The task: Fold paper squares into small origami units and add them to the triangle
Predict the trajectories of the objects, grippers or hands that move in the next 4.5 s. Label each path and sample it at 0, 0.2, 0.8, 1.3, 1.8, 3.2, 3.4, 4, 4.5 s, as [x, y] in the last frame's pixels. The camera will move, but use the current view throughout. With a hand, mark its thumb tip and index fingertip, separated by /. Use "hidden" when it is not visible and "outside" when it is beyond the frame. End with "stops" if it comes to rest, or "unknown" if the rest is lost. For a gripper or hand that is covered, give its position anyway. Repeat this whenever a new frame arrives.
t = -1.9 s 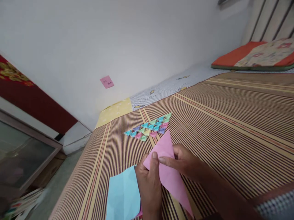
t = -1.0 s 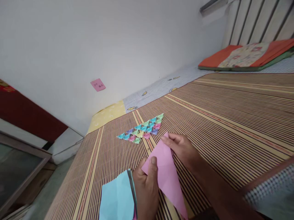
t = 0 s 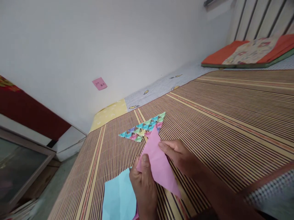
pink paper square: [157, 162] [155, 162] [156, 162] [164, 161] [164, 161] [153, 158] [153, 158] [153, 157] [157, 156]
left hand: [146, 154]/[151, 163] [144, 155]/[150, 162] [145, 156]/[150, 166] [153, 155]/[154, 167] [155, 156]/[154, 165] [146, 153]/[146, 152] [152, 154]/[150, 153] [147, 154]/[149, 158] [150, 153]/[150, 156]
right hand: [157, 143]/[167, 156] [156, 147]/[163, 158] [155, 158]/[161, 162] [160, 142]/[166, 151] [156, 152]/[160, 157] [154, 156]/[162, 162] [155, 155]/[163, 161] [157, 168]/[165, 170] [160, 161]/[168, 166]

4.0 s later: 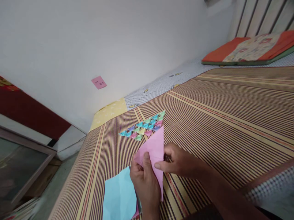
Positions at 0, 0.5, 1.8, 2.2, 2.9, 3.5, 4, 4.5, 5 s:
pink paper square: [153, 156] [157, 154] [163, 138] [161, 139] [161, 138] [147, 147] [150, 149] [153, 149] [154, 151]
left hand: [147, 153]/[149, 156] [150, 152]/[149, 154] [154, 154]/[155, 159] [151, 151]/[154, 158] [145, 154]/[145, 150] [143, 153]/[140, 152] [149, 152]/[147, 155] [153, 151]/[153, 155] [151, 152]/[151, 155]
right hand: [157, 166]/[165, 168] [160, 160]/[168, 164] [159, 141]/[164, 146] [158, 142]/[165, 151] [159, 141]/[166, 150] [160, 140]/[160, 139] [162, 138]/[159, 131] [163, 140]/[161, 139] [162, 138]/[161, 145]

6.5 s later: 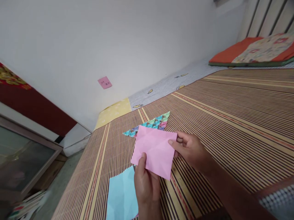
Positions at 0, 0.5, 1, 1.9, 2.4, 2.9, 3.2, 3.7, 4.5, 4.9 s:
pink paper square: [155, 150] [154, 146] [154, 142] [164, 146] [166, 148] [165, 153] [162, 154] [163, 155] [162, 158] [165, 160]
left hand: [144, 152]/[143, 144] [141, 152]/[141, 145] [153, 152]/[150, 156] [162, 152]/[160, 157] [163, 153]/[162, 153] [165, 152]/[160, 145] [159, 150]/[159, 145] [163, 152]/[158, 144] [162, 152]/[153, 140] [163, 153]/[156, 142]
right hand: [168, 142]/[170, 145] [170, 141]/[167, 142] [167, 142]/[168, 144] [169, 140]/[171, 145] [166, 144]/[164, 144] [167, 143]/[169, 150] [167, 142]/[170, 138] [167, 143]/[170, 145] [165, 145]/[163, 133] [165, 146]/[170, 149]

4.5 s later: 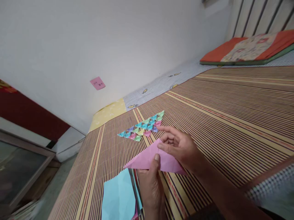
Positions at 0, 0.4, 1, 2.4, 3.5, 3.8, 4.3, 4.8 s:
pink paper square: [156, 158] [159, 161] [161, 162] [144, 160] [166, 177] [154, 158] [159, 157] [157, 157]
left hand: [156, 152]/[147, 141] [157, 153]/[150, 142] [161, 153]/[152, 142] [142, 153]/[138, 148] [167, 171]/[168, 176] [150, 156]/[150, 153] [153, 157]/[152, 150] [154, 154]/[154, 153]
right hand: [158, 145]/[156, 133] [158, 147]/[163, 149] [159, 143]/[165, 149] [160, 142]/[154, 138] [162, 165]/[163, 170] [171, 136]/[167, 131] [153, 158]/[152, 157] [160, 157]/[162, 155]

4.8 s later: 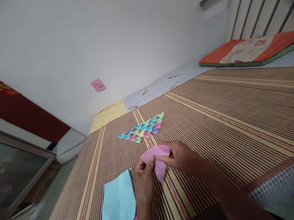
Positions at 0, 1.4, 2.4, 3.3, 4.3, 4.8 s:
left hand: [154, 156]/[154, 154] [155, 156]/[150, 152] [157, 159]/[154, 155] [150, 162]/[150, 158] [151, 164]/[151, 165] [153, 162]/[152, 157]
right hand: [160, 158]/[162, 157] [162, 160]/[166, 158] [168, 166]/[171, 171] [165, 152]/[162, 146] [170, 152]/[175, 153] [172, 142]/[171, 136]

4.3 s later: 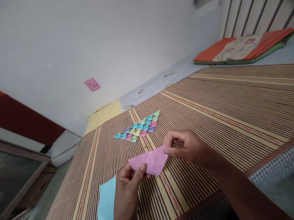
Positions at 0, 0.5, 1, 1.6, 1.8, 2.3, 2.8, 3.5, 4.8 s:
pink paper square: [150, 161] [152, 159] [154, 157] [154, 160] [154, 161] [158, 169] [160, 162] [152, 158] [146, 160]
left hand: [145, 163]/[146, 164] [147, 161]/[146, 157] [149, 160]/[150, 160] [149, 163]/[150, 162] [149, 162]/[150, 161] [157, 167]/[158, 171] [154, 168]/[152, 177] [152, 154]/[151, 148] [141, 155]/[138, 146]
right hand: [163, 151]/[168, 151] [165, 141]/[164, 134] [155, 176]/[150, 170] [160, 160]/[164, 165] [164, 150]/[176, 154] [157, 156]/[155, 151] [159, 150]/[162, 155] [154, 143]/[159, 148] [154, 164]/[149, 165]

